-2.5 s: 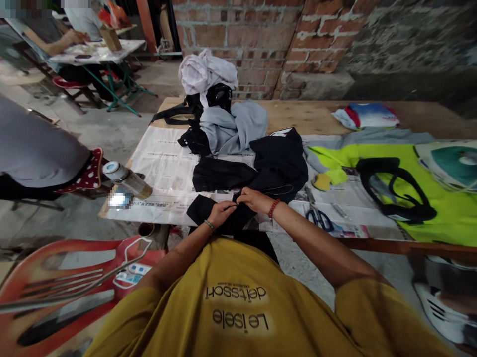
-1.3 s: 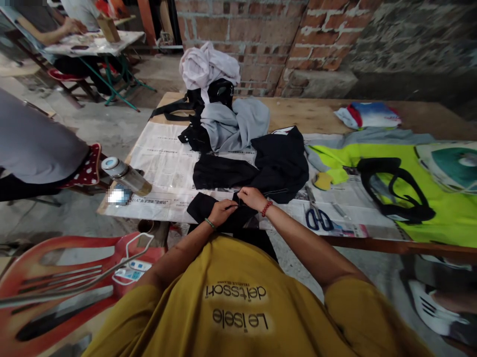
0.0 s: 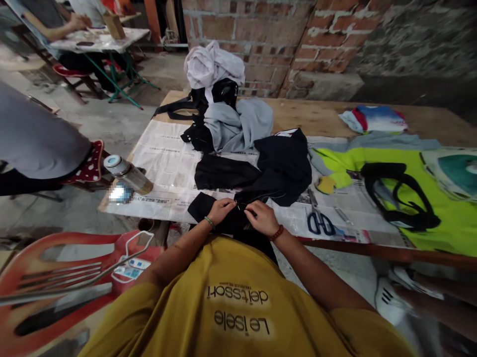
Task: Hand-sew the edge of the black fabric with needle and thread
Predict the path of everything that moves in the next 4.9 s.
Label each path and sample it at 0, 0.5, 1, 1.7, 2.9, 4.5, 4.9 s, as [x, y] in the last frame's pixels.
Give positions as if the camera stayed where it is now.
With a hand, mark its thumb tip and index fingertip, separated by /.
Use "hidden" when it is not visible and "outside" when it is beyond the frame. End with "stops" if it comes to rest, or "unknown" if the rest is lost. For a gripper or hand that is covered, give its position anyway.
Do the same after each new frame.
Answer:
sewing needle with white thread: [240, 208] [238, 205] [234, 204] [233, 200] [224, 195] [363, 171] [318, 178]
right hand: [246, 208]/[246, 209] [239, 206]/[237, 207] [236, 205]/[233, 205] [233, 199]/[232, 198] [231, 192]/[226, 194] [372, 162]/[361, 158] [326, 171]/[318, 166]

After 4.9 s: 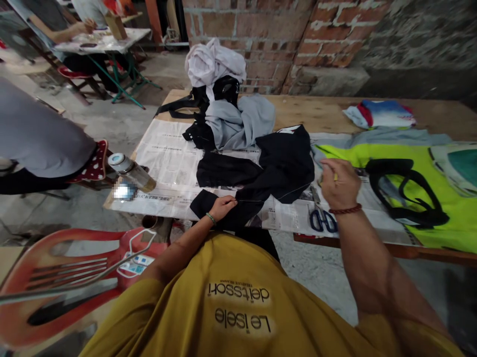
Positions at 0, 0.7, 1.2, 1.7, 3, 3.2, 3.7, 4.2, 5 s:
sewing needle with white thread: [320, 175] [271, 205] [238, 209] stops
right hand: [328, 167]/[321, 162] [277, 206]/[271, 203] [241, 212]/[235, 211] [240, 213]/[235, 212] [238, 210]/[235, 213] stops

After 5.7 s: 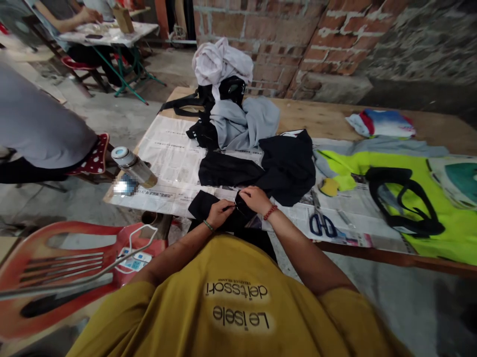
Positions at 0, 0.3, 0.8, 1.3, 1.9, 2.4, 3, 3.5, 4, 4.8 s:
sewing needle with white thread: [236, 203] [235, 203] [236, 201] [236, 199] [240, 190] [227, 194] [265, 159] [297, 138] [282, 165] [260, 204]
right hand: [243, 193]/[241, 197] [237, 202]/[235, 203] [238, 197]/[237, 199] [236, 198]/[237, 198] [240, 186]/[244, 186] [231, 197]/[226, 200] [269, 157]/[263, 158] [301, 137]/[292, 137] unknown

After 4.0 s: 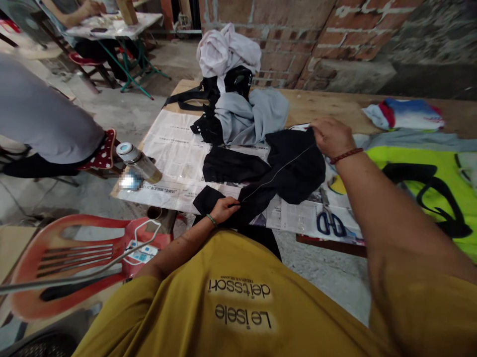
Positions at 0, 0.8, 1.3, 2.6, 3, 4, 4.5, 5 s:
sewing needle with white thread: [288, 161] [264, 201] [266, 204] [266, 204] [267, 204] [263, 203] [251, 203] [250, 204]
left hand: [239, 206]/[240, 206] [232, 203]/[233, 202] [208, 199]/[212, 192] [233, 208]/[236, 207] [234, 202]/[235, 204] [231, 200]/[237, 202] [232, 202]/[237, 203] [244, 211]/[244, 203]

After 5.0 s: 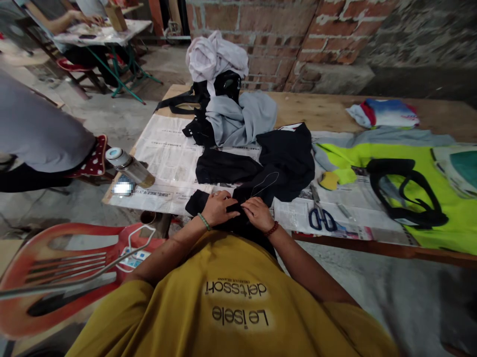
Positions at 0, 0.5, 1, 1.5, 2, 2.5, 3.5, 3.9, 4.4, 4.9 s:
sewing needle with white thread: [243, 203] [252, 199] [243, 205] [245, 206] [243, 199] [242, 201] [255, 191] [236, 202] stops
left hand: [237, 211]/[237, 203] [238, 210]/[239, 209] [238, 211]/[239, 211] [238, 211]/[239, 212] [237, 211]/[238, 212] [238, 212]/[239, 211] [236, 201]/[234, 203] stops
right hand: [243, 207]/[239, 207] [256, 201]/[250, 198] [249, 208]/[243, 206] [253, 207]/[243, 206] [245, 202]/[238, 197] [241, 198]/[242, 203] [256, 191]/[252, 192] [236, 203]/[235, 204] stops

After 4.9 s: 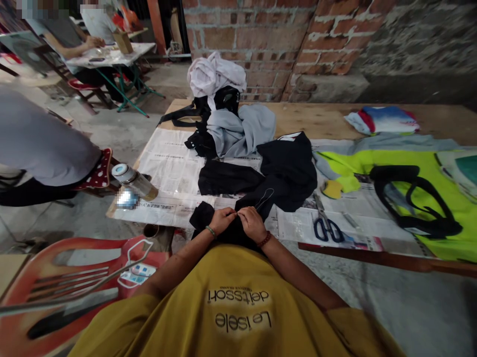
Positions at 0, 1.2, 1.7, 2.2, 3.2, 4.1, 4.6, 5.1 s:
sewing needle with white thread: [237, 213] [225, 205] [249, 182] [274, 160] [248, 195] [251, 207] [249, 205] [249, 209]
left hand: [236, 214]/[238, 216] [235, 216]/[238, 212] [237, 216]/[238, 218] [237, 216]/[238, 218] [237, 215]/[238, 218] [234, 218]/[234, 218] [235, 225]/[239, 225] [235, 223]/[237, 222]
right hand: [240, 214]/[236, 216] [227, 203]/[225, 205] [252, 182]/[244, 185] [276, 158]/[268, 159] [252, 196]/[245, 191] [255, 209]/[250, 206] [251, 206]/[246, 205] [252, 212]/[245, 210]

